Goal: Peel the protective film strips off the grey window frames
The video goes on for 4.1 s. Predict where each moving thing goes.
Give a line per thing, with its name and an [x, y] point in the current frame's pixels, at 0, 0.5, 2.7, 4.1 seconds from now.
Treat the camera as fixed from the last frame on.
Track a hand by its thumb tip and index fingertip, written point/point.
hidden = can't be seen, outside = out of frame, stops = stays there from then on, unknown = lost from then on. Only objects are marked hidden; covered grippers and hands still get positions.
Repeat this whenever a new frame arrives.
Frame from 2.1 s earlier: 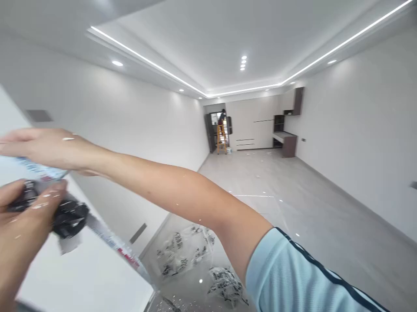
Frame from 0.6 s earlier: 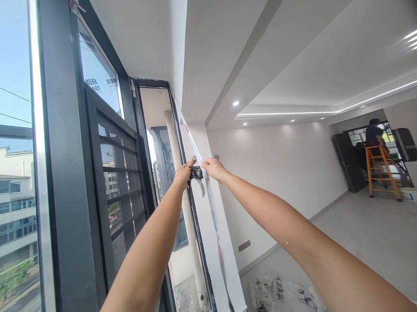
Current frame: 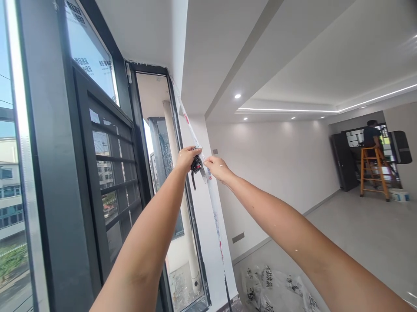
long white printed film strip: [205, 166] [204, 169] [245, 256] outside
crumpled black film wad: [196, 165] [194, 164] [227, 210] outside
left hand: [204, 150]/[201, 150] [203, 149]/[200, 148] [221, 195]/[223, 199] outside
right hand: [205, 162]/[206, 166] [204, 162]/[206, 167] [257, 307]/[253, 300] outside

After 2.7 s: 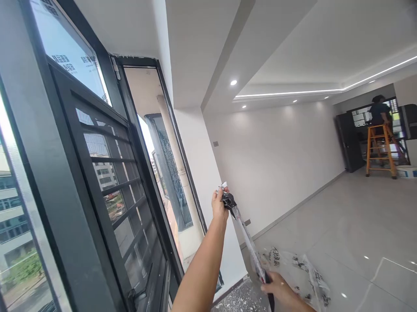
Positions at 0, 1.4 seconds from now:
long white printed film strip: [249, 243] outside
crumpled black film wad: [228, 201] outside
left hand: [220, 187]/[223, 190] outside
right hand: [262, 287]/[259, 282] outside

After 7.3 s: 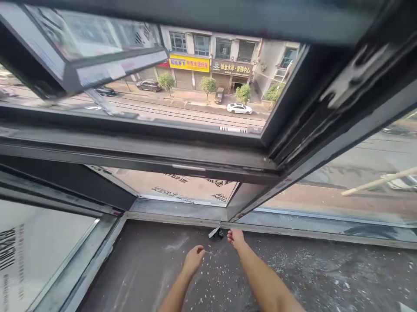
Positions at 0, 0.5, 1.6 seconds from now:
white film strip with red and blue print: [319, 159] [319, 159] [239, 226]
left hand: [201, 250]/[203, 247] [218, 234]/[215, 228] [242, 259]/[241, 265]
right hand: [232, 228]/[228, 231] [230, 222]/[231, 224] [243, 227]/[239, 227]

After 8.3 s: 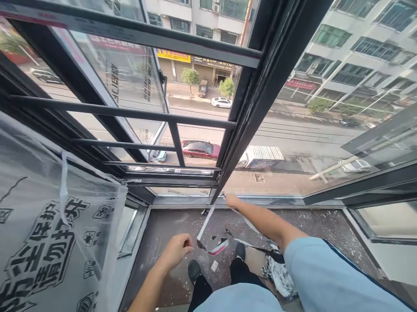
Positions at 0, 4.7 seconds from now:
white film strip with red and blue print: [207, 224] [196, 174]
left hand: [195, 244]/[194, 242] [184, 173]/[192, 172]

